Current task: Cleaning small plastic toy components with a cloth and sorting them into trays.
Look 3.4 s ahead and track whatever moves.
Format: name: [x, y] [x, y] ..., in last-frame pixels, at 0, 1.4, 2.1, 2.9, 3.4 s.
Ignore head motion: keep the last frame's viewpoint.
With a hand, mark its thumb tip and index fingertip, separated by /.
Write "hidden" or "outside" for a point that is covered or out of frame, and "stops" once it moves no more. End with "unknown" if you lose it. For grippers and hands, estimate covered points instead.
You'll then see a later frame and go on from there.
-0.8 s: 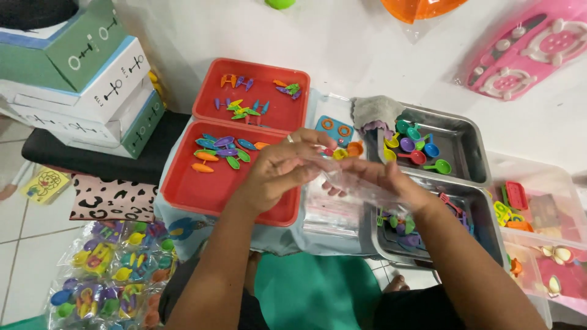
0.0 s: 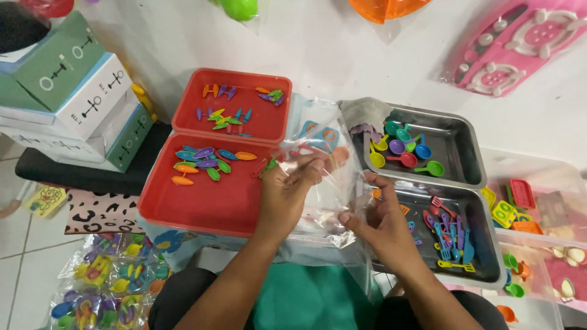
clear plastic bag: [323, 186] [350, 192] [324, 186] [314, 232] [321, 210]
left hand: [318, 167]/[324, 158] [338, 196]/[309, 176] [312, 176]/[327, 170] [321, 193]/[324, 185] [321, 197]/[328, 193]
right hand: [343, 221]/[365, 177] [359, 212]/[369, 203] [338, 247]/[345, 195] [356, 151]/[357, 138] [324, 132]/[328, 116]

